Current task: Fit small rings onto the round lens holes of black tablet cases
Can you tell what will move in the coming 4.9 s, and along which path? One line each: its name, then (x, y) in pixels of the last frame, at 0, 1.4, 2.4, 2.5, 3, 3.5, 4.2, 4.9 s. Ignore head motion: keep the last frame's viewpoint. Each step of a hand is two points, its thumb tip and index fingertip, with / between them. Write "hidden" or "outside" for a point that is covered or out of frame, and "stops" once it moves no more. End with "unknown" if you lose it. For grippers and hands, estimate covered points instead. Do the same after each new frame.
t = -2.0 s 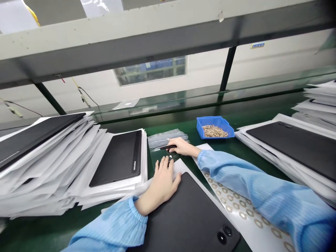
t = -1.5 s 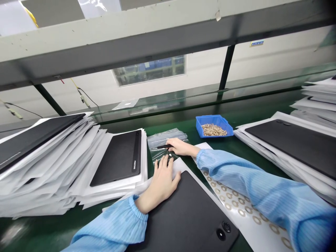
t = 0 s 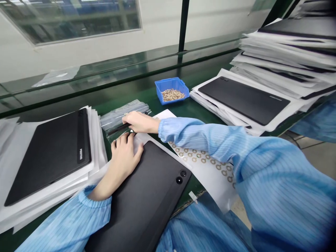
black tweezers: (120, 128) (180, 160) (220, 174) (220, 175) (218, 172) (219, 173) (217, 170) (221, 170)
left hand: (140, 143)/(134, 133) (140, 143)/(135, 135) (174, 177)/(185, 171) stops
right hand: (131, 122)/(127, 124) (184, 171)/(186, 173) (189, 174)/(194, 175) (190, 173)/(194, 176) (190, 173)/(193, 176) (188, 172)/(192, 176) (188, 176)/(193, 174) (191, 173)/(196, 174)

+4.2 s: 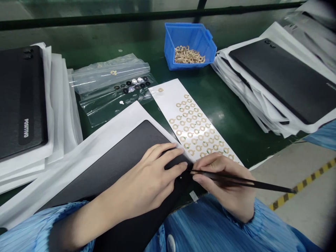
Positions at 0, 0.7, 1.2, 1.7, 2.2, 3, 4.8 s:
black tweezers: (243, 181) (247, 182) (253, 175) (210, 72) (142, 62) (160, 124) (170, 105)
black tablet case on white sheet: (118, 181) (118, 181) (118, 181) (118, 181) (118, 181) (133, 162) hidden
left hand: (173, 176)/(188, 168) (174, 175)/(188, 166) (175, 173)/(188, 163) (175, 175)/(187, 166) (175, 178)/(186, 167) (117, 134)/(114, 132) unknown
right hand: (194, 176)/(202, 178) (197, 172)/(206, 177) (204, 166)/(215, 176) (167, 99)/(186, 99) (123, 80)/(139, 82) (151, 137)/(161, 135) (154, 109)/(160, 117)

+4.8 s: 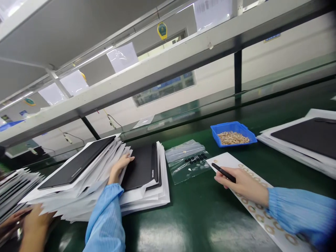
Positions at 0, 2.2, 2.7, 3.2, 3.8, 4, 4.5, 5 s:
black tweezers: (224, 173) hidden outside outside (287, 159) (248, 150) (249, 154) (243, 181)
black tablet case on white sheet: (312, 137) outside outside (184, 245) (199, 223) stops
stack of tablet cases and white sheets: (307, 147) outside outside outside (210, 230) stops
white sheet of gold ring stickers: (255, 203) (255, 203) (255, 203) (286, 212) (320, 222) stops

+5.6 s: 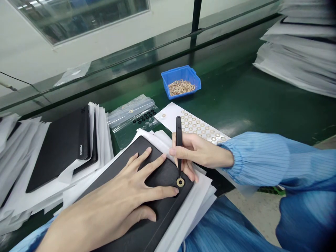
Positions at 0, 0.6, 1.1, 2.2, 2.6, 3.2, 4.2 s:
black tweezers: (179, 144) (180, 143) (182, 143) (188, 142) (191, 145) (205, 88) (143, 106)
left hand: (152, 202)/(179, 190) (151, 202)/(179, 191) (150, 204)/(176, 185) (168, 216)/(184, 181) (158, 215)/(178, 187) (161, 216)/(173, 179) (150, 176)/(142, 136)
right hand: (167, 154)/(176, 156) (168, 153)/(175, 154) (169, 156)/(177, 157) (175, 161)/(183, 162) (177, 165)/(184, 166) (189, 94)/(195, 101) (147, 110)/(147, 112)

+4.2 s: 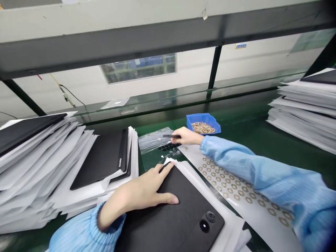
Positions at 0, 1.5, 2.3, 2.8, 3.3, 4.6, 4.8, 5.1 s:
black tweezers: (172, 137) (163, 136) (215, 193) (219, 215) (278, 193) (249, 202) (247, 197) (245, 196)
left hand: (181, 200)/(173, 161) (181, 199)/(174, 161) (178, 196)/(173, 161) (178, 195)/(172, 161) outside/(213, 216) outside/(217, 235) outside/(218, 230) outside/(218, 226)
right hand: (175, 141)/(174, 142) (164, 144)/(164, 144) (214, 213)/(217, 220) (221, 217)/(219, 223) (245, 184)/(232, 204) (218, 204)/(226, 212) (218, 204)/(221, 206) (216, 204)/(219, 205)

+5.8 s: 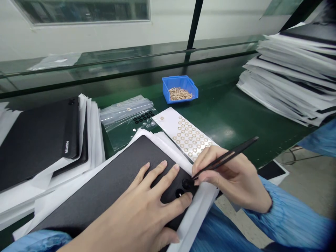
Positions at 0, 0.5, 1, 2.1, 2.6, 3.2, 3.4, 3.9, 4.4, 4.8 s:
black tweezers: (225, 158) (212, 155) (206, 153) (133, 105) (138, 105) (143, 112) (142, 107) (143, 119) (141, 100) (172, 67)
black tablet case on white sheet: (120, 197) (120, 197) (120, 197) (120, 197) (120, 197) (120, 197) (120, 197) (145, 195) (128, 240) outside
left hand: (179, 236)/(192, 196) (178, 237)/(192, 194) (178, 235)/(192, 196) (178, 232)/(193, 197) (176, 225)/(181, 183) (154, 170)/(144, 140) (154, 169)/(145, 139) (144, 154)/(133, 135) (127, 149)/(124, 147) outside
right hand: (198, 173)/(201, 175) (188, 174)/(190, 174) (187, 173)/(188, 170) (127, 118)/(131, 118) (132, 113)/(141, 120) (135, 119)/(138, 121) (135, 116)/(137, 119) (143, 135)/(148, 133) (122, 126)/(140, 113) (152, 50)/(156, 76)

